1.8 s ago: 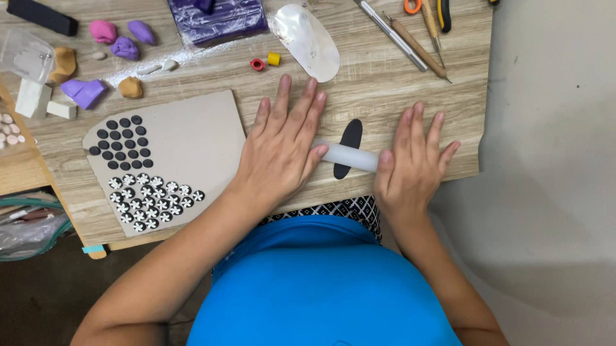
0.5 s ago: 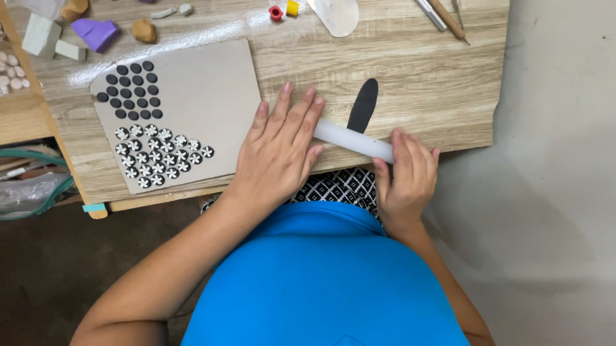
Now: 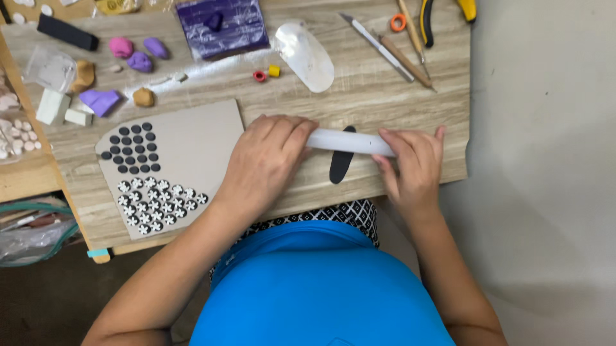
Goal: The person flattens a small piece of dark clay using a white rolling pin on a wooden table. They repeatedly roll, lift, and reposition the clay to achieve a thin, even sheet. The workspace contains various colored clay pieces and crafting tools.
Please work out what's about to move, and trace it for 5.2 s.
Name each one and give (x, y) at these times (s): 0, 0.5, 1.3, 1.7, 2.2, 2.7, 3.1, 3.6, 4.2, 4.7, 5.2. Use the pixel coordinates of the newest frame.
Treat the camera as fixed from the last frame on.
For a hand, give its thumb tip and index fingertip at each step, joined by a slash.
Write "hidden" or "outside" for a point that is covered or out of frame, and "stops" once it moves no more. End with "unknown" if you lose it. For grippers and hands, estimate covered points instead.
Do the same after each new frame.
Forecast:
white rolling pin: (346, 141) (336, 94) (328, 106) (334, 106) (335, 102) (336, 97) (336, 97) (336, 97) (336, 97) (338, 68) (339, 68)
oval metal scraper: (305, 57) (305, 57) (305, 57) (306, 61) (320, 97) (352, 133) (357, 142) (352, 146) (357, 137) (359, 103) (356, 107)
left hand: (313, 145)/(314, 121) (297, 108)/(299, 82) (311, 123)/(310, 78) (302, 123)/(295, 88) (300, 108)/(293, 113) (320, 130)/(316, 128) (324, 139)/(321, 141) (318, 141)/(318, 137) (333, 139)/(333, 114) (336, 108)/(337, 80) (338, 109)/(335, 82)
right hand: (371, 156)/(382, 131) (364, 101)/(367, 77) (334, 54)/(337, 40) (309, 82)/(320, 36) (333, 101)/(340, 100) (373, 138)/(378, 136) (407, 147)/(418, 132) (395, 141)/(379, 126) (373, 136)/(377, 117) (379, 108)/(383, 80) (367, 116)/(374, 87)

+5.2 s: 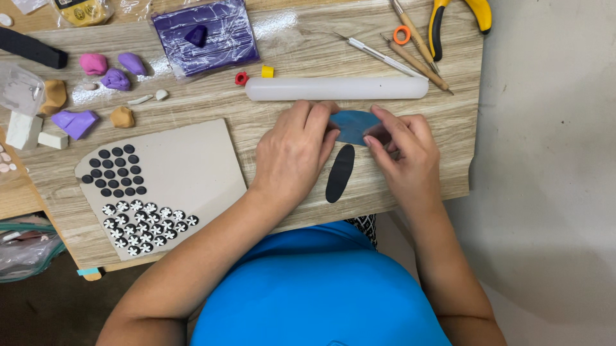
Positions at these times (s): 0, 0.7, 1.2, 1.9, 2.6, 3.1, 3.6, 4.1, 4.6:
flat oval of black clay: (340, 173) (340, 173) (340, 173) (341, 176) (342, 176) (336, 190) (320, 216) (288, 185) (280, 190)
oval metal scraper: (354, 127) (355, 132) (350, 144) (349, 155) (346, 170) (339, 190) (351, 169) (359, 161) (361, 159)
left hand: (335, 132)/(332, 106) (334, 136)/(345, 111) (328, 153)/(336, 133) (323, 166)/(332, 146) (317, 182)/(324, 163) (323, 183)/(321, 171) (322, 226)/(324, 215) (252, 141)/(314, 140) (238, 144)/(313, 134)
right hand: (366, 137)/(375, 108) (365, 142)/(374, 121) (360, 160)/(367, 140) (360, 171)/(363, 152) (355, 189)/(358, 168) (349, 209)/(351, 188) (368, 192)/(373, 165) (351, 189)/(358, 165) (292, 216)/(294, 210)

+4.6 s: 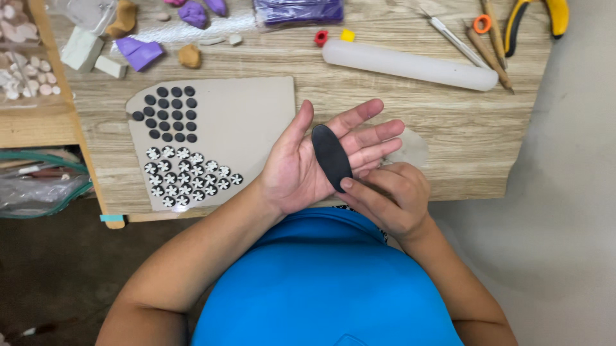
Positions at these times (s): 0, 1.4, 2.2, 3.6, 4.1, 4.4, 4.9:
flat oval of black clay: (332, 159) (248, 137) (295, 161) (335, 184) (335, 188) (336, 191) (334, 194)
oval metal scraper: (406, 151) (406, 151) (406, 151) (416, 131) (407, 140) (417, 134) (421, 139)
left hand: (307, 101)/(379, 106) (213, 139)/(210, 129) (272, 150)/(273, 142) (339, 178)/(345, 178) (339, 183)/(343, 184) (340, 186)/(343, 187) (337, 191)/(340, 191)
right hand: (339, 188)/(346, 180) (282, 144)/(285, 137) (322, 177)/(322, 179) (421, 135)/(428, 113) (402, 140)/(415, 125) (414, 133)/(427, 122) (418, 137)/(430, 126)

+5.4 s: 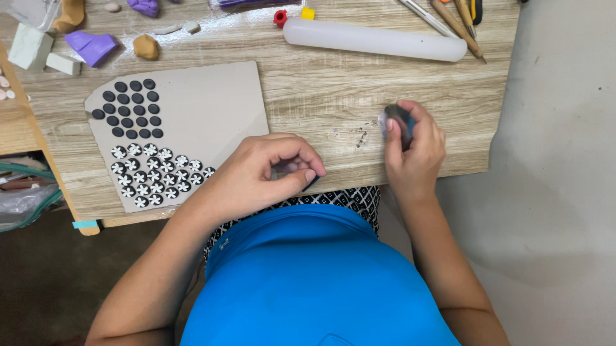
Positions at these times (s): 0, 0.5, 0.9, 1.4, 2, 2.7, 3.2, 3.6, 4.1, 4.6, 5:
flat oval of black clay: (311, 183) (312, 182) (313, 184) (312, 184) (307, 185) (296, 182) (280, 179) (289, 171) (261, 150) (273, 136) (326, 91)
oval metal scraper: (398, 125) (391, 128) (384, 132) (379, 136) (367, 147) (378, 131) (318, 143) (353, 111) (301, 134) (311, 125) (320, 139)
left hand: (313, 177)/(317, 177) (313, 178)/(317, 178) (314, 178)/(319, 180) (314, 179)/(319, 181) (308, 183)/(313, 183) (296, 177)/(303, 176) (280, 175)/(286, 172) (289, 165)/(297, 164) (259, 139)/(270, 138) (271, 124)/(283, 124) (309, 59)/(319, 57)
right hand: (391, 121)/(404, 107) (386, 126)/(397, 111) (374, 128)/(383, 114) (371, 134)/(380, 120) (360, 146)/(364, 132) (376, 129)/(386, 114) (312, 143)/(316, 124) (350, 113)/(353, 87) (305, 137)/(298, 128) (325, 121)/(306, 101) (322, 131)/(321, 119)

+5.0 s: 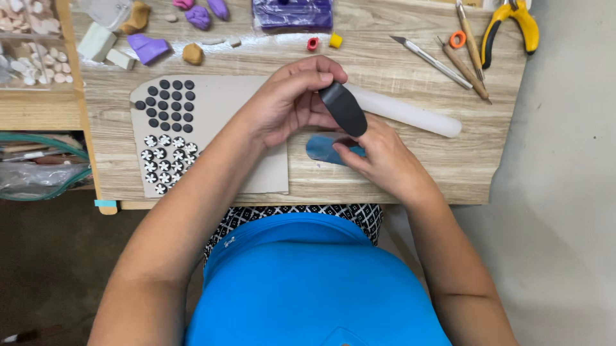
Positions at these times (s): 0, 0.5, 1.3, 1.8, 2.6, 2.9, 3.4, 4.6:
white rolling pin: (391, 109) (391, 109) (391, 109) (391, 109) (406, 60) (405, 60) (435, 84) (373, 152)
flat oval of black clay: (344, 109) (347, 110) (322, 135) (343, 158) (357, 144) (370, 142) stops
oval metal scraper: (333, 150) (329, 143) (405, 118) (433, 108) (448, 110) stops
left hand: (332, 79)/(341, 78) (336, 83)/(365, 78) (323, 115)/(345, 99) (345, 147)/(364, 134) (346, 136)/(355, 118) (366, 136)/(374, 131) (377, 193)/(379, 165) (348, 154)/(353, 107)
right hand: (335, 145)/(336, 134) (330, 144)/(332, 137) (408, 104)/(399, 88) (435, 106)/(422, 97) (410, 94)/(422, 70) (420, 98)/(427, 80) (443, 125)/(460, 104) (388, 181)/(415, 148)

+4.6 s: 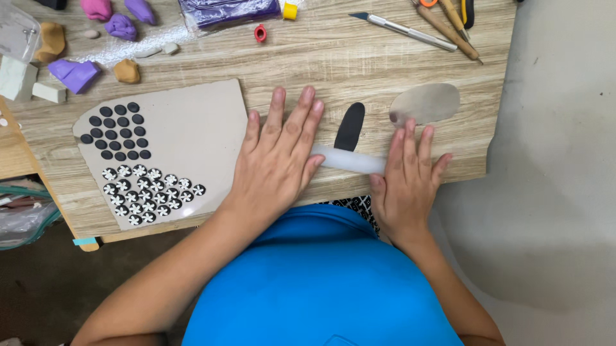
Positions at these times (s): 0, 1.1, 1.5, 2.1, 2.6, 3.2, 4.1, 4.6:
white rolling pin: (344, 160) (342, 160) (342, 159) (339, 166) (343, 163) (346, 149) (354, 123) (349, 146)
flat oval of black clay: (348, 133) (348, 133) (348, 133) (348, 133) (348, 133) (348, 133) (348, 133) (349, 148)
left hand: (325, 152)/(321, 102) (323, 156)/(316, 104) (322, 151)/(315, 98) (314, 171)/(310, 120) (320, 160)/(314, 107) (337, 117)/(317, 58) (347, 41)/outside (332, 111)/(315, 53)
right hand: (374, 174)/(399, 132) (374, 174)/(397, 129) (373, 172)/(395, 126) (372, 187)/(392, 145) (375, 178)/(397, 135) (384, 139)/(411, 92) (411, 70)/(456, 25) (371, 156)/(388, 114)

